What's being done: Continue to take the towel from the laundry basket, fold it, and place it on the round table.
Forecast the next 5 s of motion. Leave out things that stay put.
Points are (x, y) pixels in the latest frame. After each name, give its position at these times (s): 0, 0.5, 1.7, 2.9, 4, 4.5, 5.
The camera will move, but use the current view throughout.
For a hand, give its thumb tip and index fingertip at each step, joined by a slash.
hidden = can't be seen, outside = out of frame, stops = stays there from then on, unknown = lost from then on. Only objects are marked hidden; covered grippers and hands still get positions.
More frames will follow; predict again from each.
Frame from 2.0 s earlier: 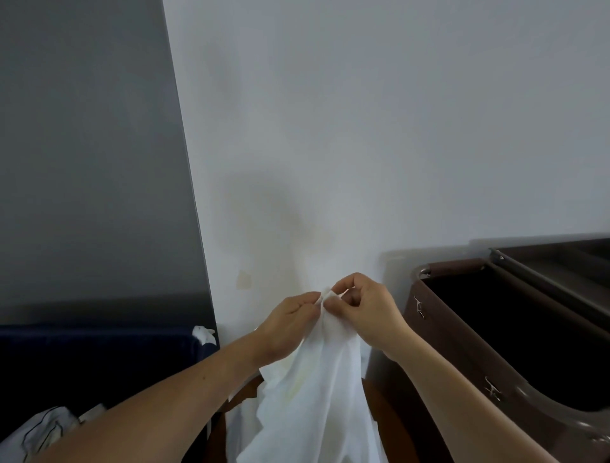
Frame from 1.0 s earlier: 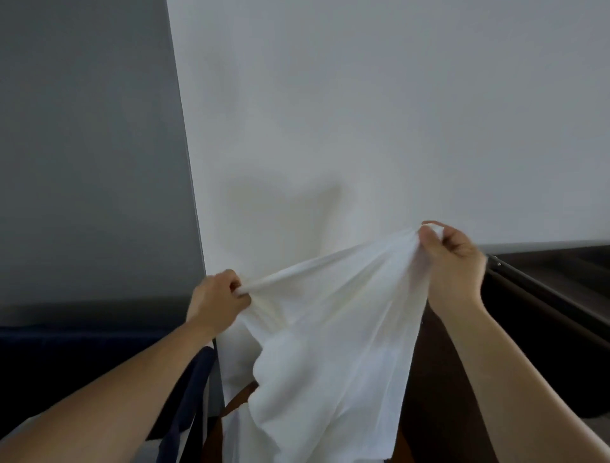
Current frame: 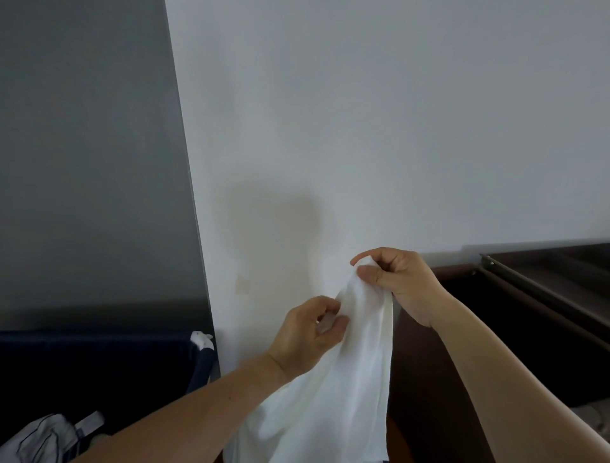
white towel: (343, 377) (356, 352) (354, 354) (354, 356) (333, 346) (313, 389) (327, 382)
left hand: (345, 317)/(342, 317) (313, 349)/(307, 356) (304, 371)/(302, 379) (293, 368)/(285, 376) (259, 280)/(265, 288) (334, 298)/(330, 313) (331, 312)/(319, 328)
right hand: (358, 268)/(353, 266) (416, 222)/(413, 220) (418, 222)/(410, 219) (407, 224)/(404, 220) (444, 239)/(444, 243) (332, 272)/(327, 267) (326, 265)/(325, 259)

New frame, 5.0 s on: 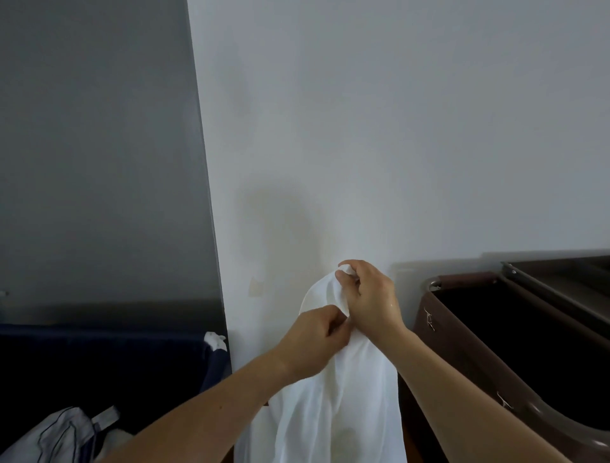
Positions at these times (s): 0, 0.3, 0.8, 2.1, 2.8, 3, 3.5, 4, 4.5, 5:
white towel: (343, 391) (343, 381) (346, 375) (352, 379) (334, 387) (335, 381) (333, 368) (332, 364) (317, 358) (312, 378)
left hand: (347, 319)/(335, 335) (333, 344)/(312, 356) (266, 389)/(260, 386) (339, 334)/(324, 304) (349, 305)/(329, 310) (314, 311)/(313, 309) (248, 345)/(243, 356) (223, 294)/(235, 302) (237, 263)/(239, 269) (220, 294)/(221, 296)
right hand: (343, 271)/(342, 265) (344, 247)/(344, 243) (393, 240)/(391, 238) (351, 254)/(351, 252) (335, 247)/(332, 245) (349, 243)/(347, 241) (385, 240)/(382, 239) (423, 252)/(421, 252) (402, 252)/(400, 266) (391, 278)/(402, 297)

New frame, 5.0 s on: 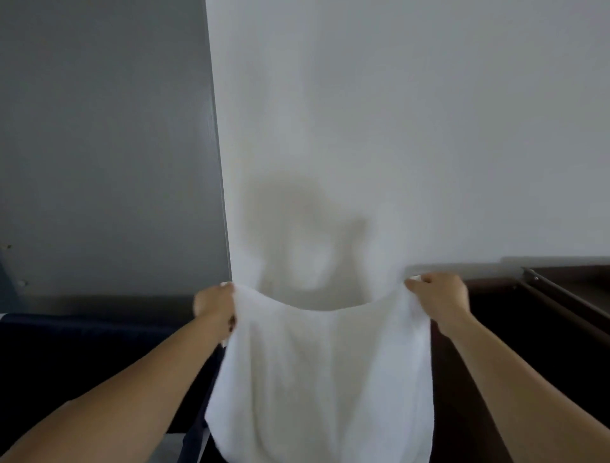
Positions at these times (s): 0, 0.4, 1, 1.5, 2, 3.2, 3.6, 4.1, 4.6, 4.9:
white towel: (324, 382) (343, 404) (342, 410) (339, 410) (322, 315) (290, 322) (316, 263) (344, 285) (352, 326) (362, 307)
left hand: (232, 292)/(233, 294) (329, 304)/(328, 327) (326, 304)/(338, 332) (342, 311)/(334, 335) (327, 165)/(334, 178) (254, 184)/(258, 195) (222, 109)/(230, 114) (253, 179)/(260, 188) (347, 219)/(341, 214) (335, 237)/(343, 209)
right hand: (408, 282)/(420, 302) (339, 301)/(346, 322) (337, 303)/(341, 327) (343, 308)/(330, 327) (359, 259)/(375, 226) (368, 336)/(383, 332) (436, 131)/(453, 129) (391, 141)/(401, 131) (348, 200)/(351, 193) (378, 184)/(383, 178)

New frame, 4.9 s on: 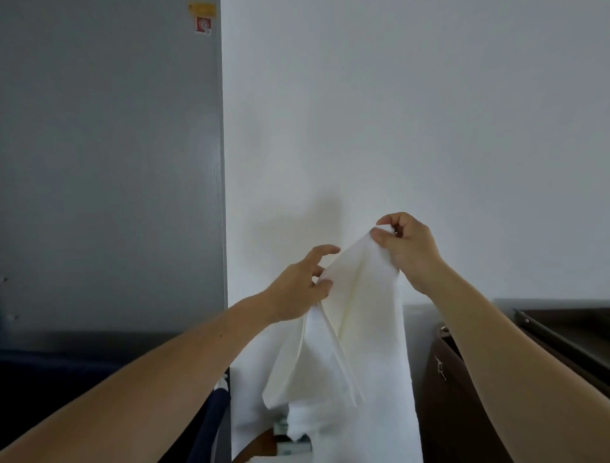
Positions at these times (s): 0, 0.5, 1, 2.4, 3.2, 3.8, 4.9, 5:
white towel: (357, 348) (367, 357) (366, 355) (329, 299) outside outside outside outside
left hand: (331, 279)/(339, 253) (337, 334)/(321, 344) (275, 316)/(261, 330) (241, 163)/(248, 168) (211, 460)/outside outside outside outside
right hand: (371, 232)/(376, 227) (377, 231)/(382, 225) (415, 238)/(419, 233) (443, 174)/(442, 170) (502, 461)/(499, 453) outside outside outside

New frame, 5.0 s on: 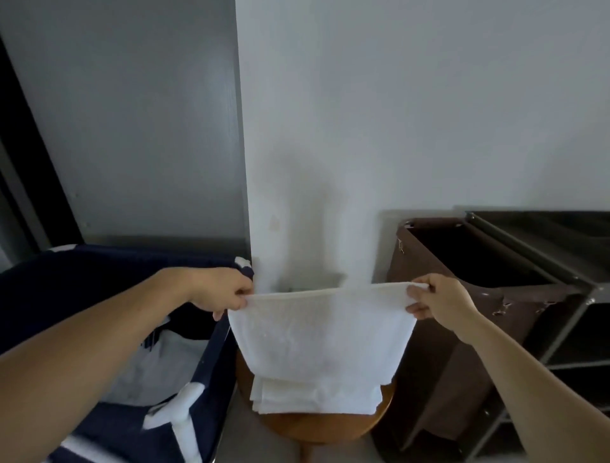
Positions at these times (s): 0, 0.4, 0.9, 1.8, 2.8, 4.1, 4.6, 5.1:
white towel: (319, 336) (326, 354) (327, 315) (321, 331) (323, 338) (321, 311) (323, 336) (315, 333)
left hand: (246, 303)/(243, 309) (263, 319)/(262, 323) (281, 285)/(280, 286) (306, 316)/(303, 300) (287, 355)/(276, 345) (268, 333)/(280, 342) (290, 325)/(287, 325) (275, 327)/(273, 329)
right hand: (408, 291)/(409, 291) (395, 320)/(397, 325) (367, 294)/(367, 294) (345, 310)/(355, 302) (356, 352)/(372, 354) (351, 302)/(346, 312) (355, 328)/(357, 330) (348, 325)/(351, 326)

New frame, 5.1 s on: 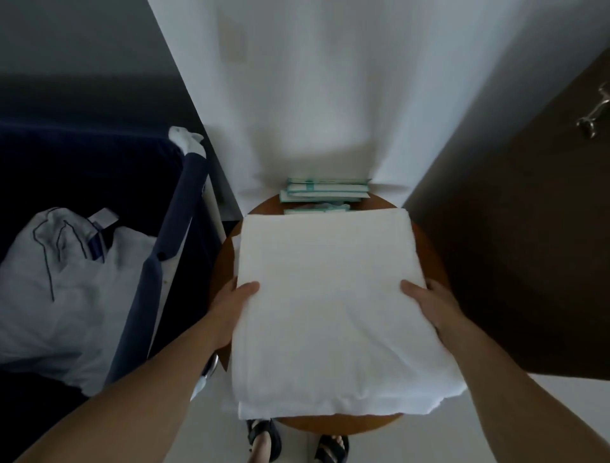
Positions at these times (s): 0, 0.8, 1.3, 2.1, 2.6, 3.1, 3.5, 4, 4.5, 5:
white towel: (334, 310) (331, 307) (331, 308) (346, 270) stops
white towel: (110, 305) (110, 305) (110, 305) (110, 305) (110, 305) (152, 302) (147, 305) (145, 304) (56, 275) outside
left hand: (259, 283)/(258, 277) (249, 351)/(240, 351) (247, 357)/(233, 315) outside (14, 316)/(13, 301) (74, 341)/(74, 329) (63, 325)/(65, 307) (67, 343)/(69, 323) outside unknown
right hand: (397, 283)/(401, 278) (409, 359)/(430, 352) (420, 360)/(443, 343) (12, 286)/(40, 240) (91, 348)/(125, 320) (149, 347)/(149, 352) (135, 351)/(159, 333) (136, 335)/(142, 342) outside unknown

